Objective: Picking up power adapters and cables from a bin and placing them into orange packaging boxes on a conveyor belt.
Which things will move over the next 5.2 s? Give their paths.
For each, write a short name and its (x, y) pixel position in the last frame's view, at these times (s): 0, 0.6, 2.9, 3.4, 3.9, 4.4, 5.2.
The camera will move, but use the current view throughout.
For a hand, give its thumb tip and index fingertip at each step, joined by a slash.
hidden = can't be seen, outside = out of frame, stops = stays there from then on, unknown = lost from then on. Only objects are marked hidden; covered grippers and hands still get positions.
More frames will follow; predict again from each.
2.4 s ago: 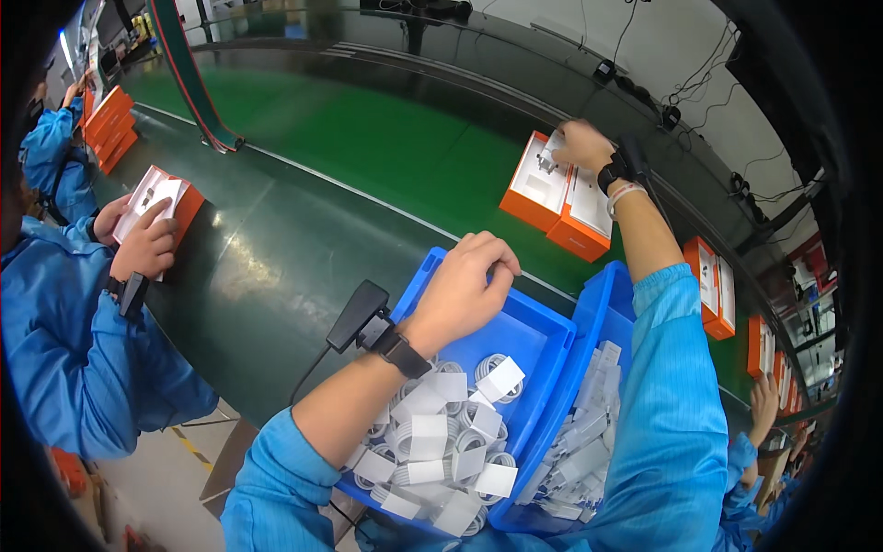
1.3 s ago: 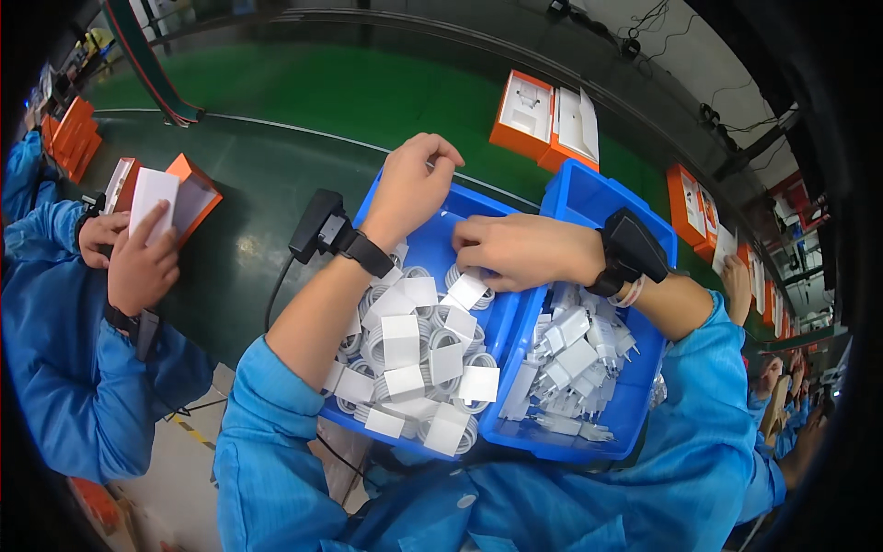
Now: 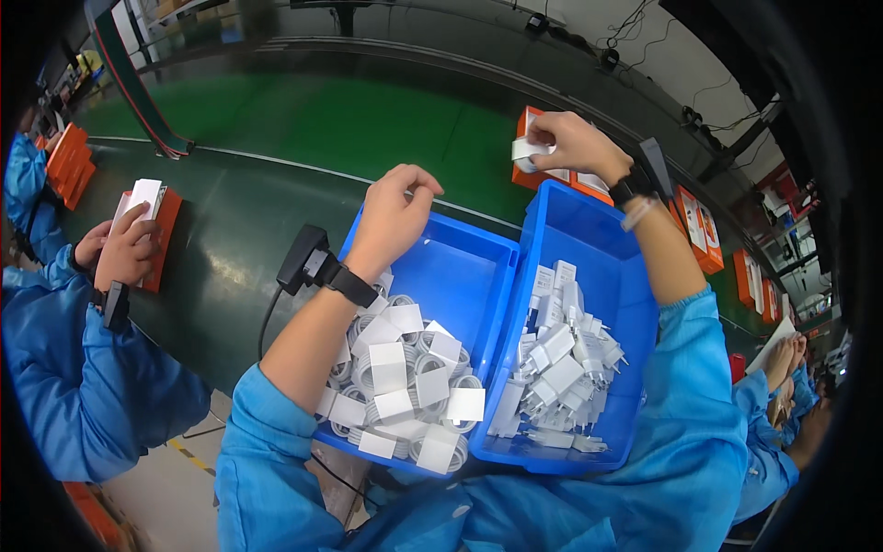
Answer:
right hand: (539, 166)/(539, 145) (567, 176)/(570, 165) unknown

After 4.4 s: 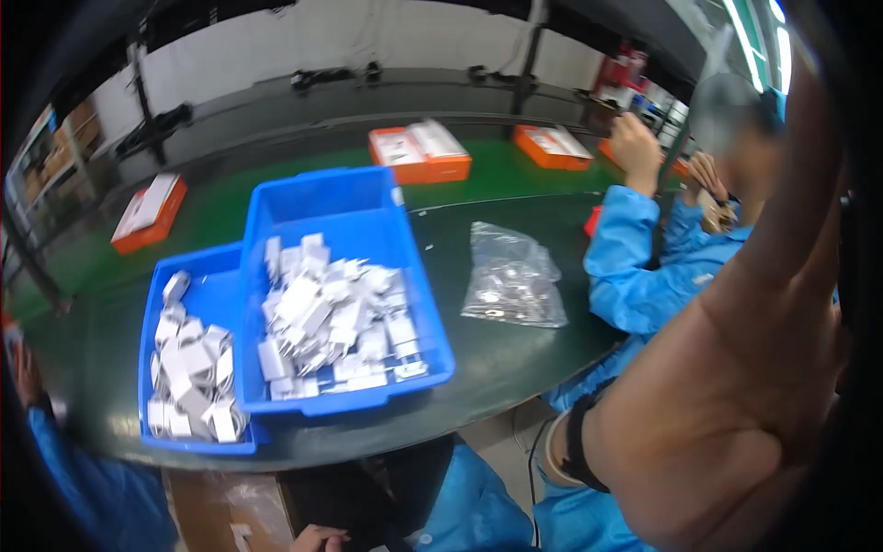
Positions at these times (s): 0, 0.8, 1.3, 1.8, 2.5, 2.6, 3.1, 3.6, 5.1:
white power adapter: hidden hidden hidden hidden hidden hidden (227, 223) (200, 225) (221, 168)
left hand: (336, 536)/(344, 534) (169, 433)/(178, 425) (188, 252)/(187, 251) (210, 241)/(200, 256) (214, 237)/(209, 244) (214, 234)/(213, 236) (244, 252)/(249, 233) (242, 233)/(244, 230) (243, 251)/(234, 263)

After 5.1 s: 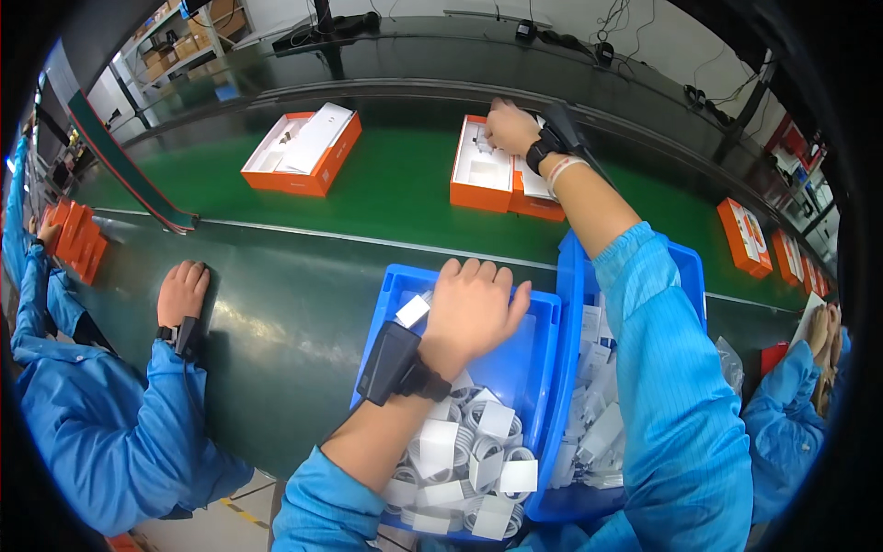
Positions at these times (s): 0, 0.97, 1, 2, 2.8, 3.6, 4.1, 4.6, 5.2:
white power adapter: (486, 137) (534, 178) (534, 178) (534, 178) (534, 178) hidden hidden hidden hidden
coiled white cable with paper band: (491, 418) (483, 435) (482, 430) (555, 178) (578, 198) hidden hidden hidden hidden
white power adapter: hidden (605, 308) (605, 308) (605, 308) (607, 307) (549, 186) (415, 102) (423, 123) (435, 135)
left hand: (524, 287)/(500, 291) (502, 264)/(484, 274) (501, 264)/(484, 273) (505, 264)/(486, 275) (504, 266)/(485, 278) (520, 264)/(504, 274) (517, 267)/(500, 278) (516, 266)/(500, 277) (512, 272)/(497, 280)
right hand: (492, 137)/(492, 126) (511, 431)/(479, 415) (514, 427)/(479, 408) (553, 195)/(554, 179) (617, 324)/(601, 291) (566, 198)/(533, 144) (427, 106)/(414, 78) (431, 123)/(422, 105) (445, 133)/(448, 131)

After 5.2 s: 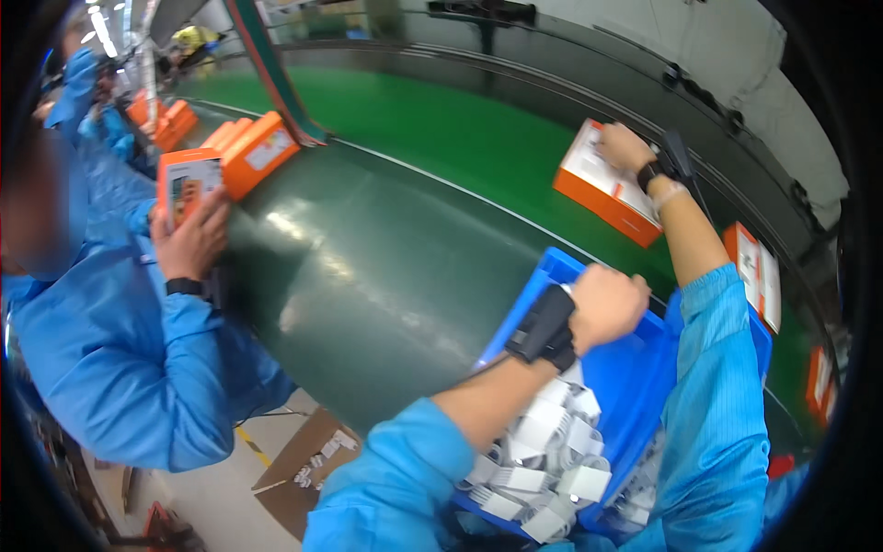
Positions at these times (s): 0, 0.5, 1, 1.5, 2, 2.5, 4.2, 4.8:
white power adapter: (655, 176) (704, 214) stops
coiled white cable with paper band: hidden (570, 402) (614, 373) (624, 190) (645, 202) (647, 208) (699, 240) (699, 240)
left hand: (631, 292)/(617, 294) (629, 281)/(610, 286) (627, 284)/(608, 288) (631, 287)/(614, 290) (626, 288)/(614, 290) (632, 283)/(614, 287) (623, 271)/(603, 274) (617, 278)/(599, 283)
right hand: (593, 145)/(594, 143) (601, 412)/(581, 401) (645, 377)/(640, 354) (631, 197)/(634, 183) (646, 210)/(648, 200) (651, 217)/(652, 213) (716, 355)/(718, 342) unknown

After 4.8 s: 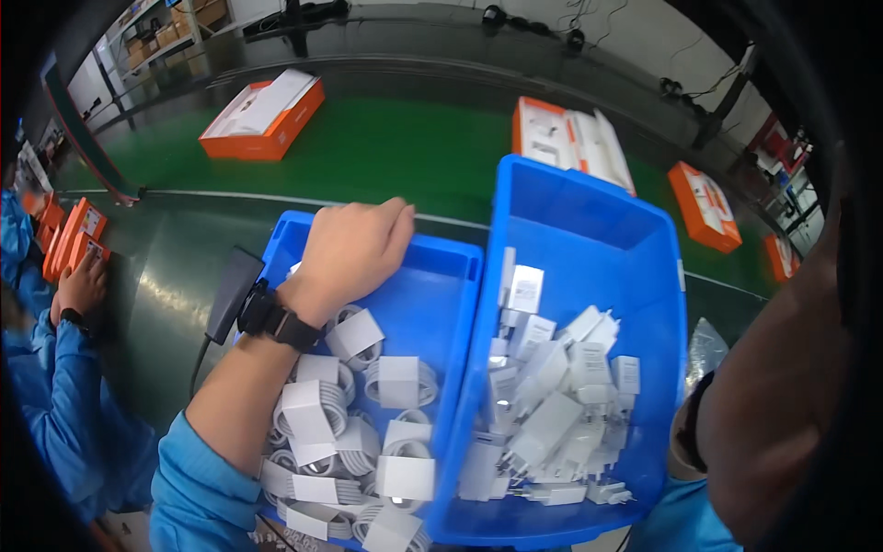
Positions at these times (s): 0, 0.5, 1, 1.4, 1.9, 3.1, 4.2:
white power adapter: (524, 291) (524, 291) (533, 276) (523, 273) (521, 254) (532, 245) (463, 62)

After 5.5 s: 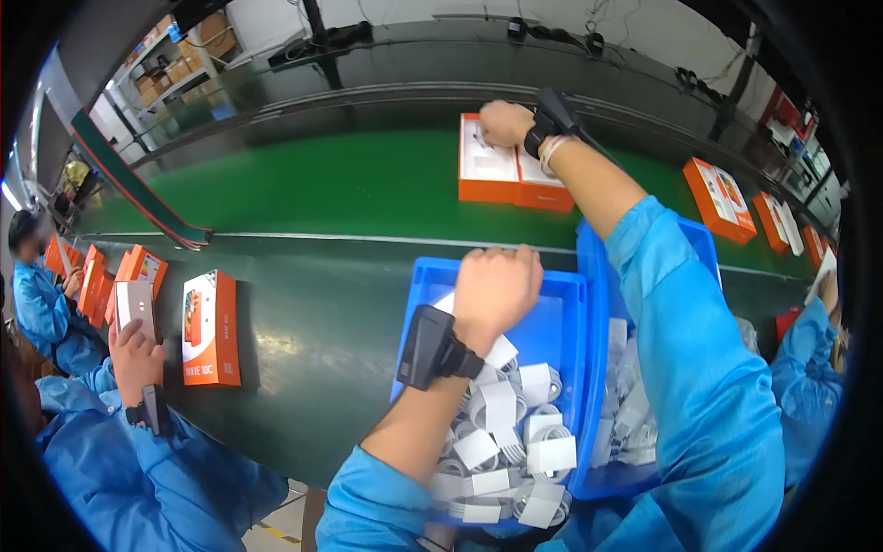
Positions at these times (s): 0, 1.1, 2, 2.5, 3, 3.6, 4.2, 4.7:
white power adapter: (483, 135) (534, 139) hidden hidden hidden hidden hidden hidden
coiled white cable with paper band: (499, 353) (498, 349) (560, 167) (565, 167) (583, 175) hidden hidden hidden
left hand: (542, 257)/(526, 268) (503, 226)/(496, 238) (504, 234)/(494, 245) (505, 240)/(493, 250) (507, 242)/(495, 253) (507, 246)/(493, 255) (519, 234)/(510, 245) (516, 240)/(504, 254)
right hand: (494, 130)/(495, 127) (516, 351)/(493, 346) (565, 181)/(558, 161) (576, 183)/(566, 167) (591, 186)/(582, 170) (602, 183)/(602, 175) (640, 186)/(624, 174) (642, 197)/(632, 189)

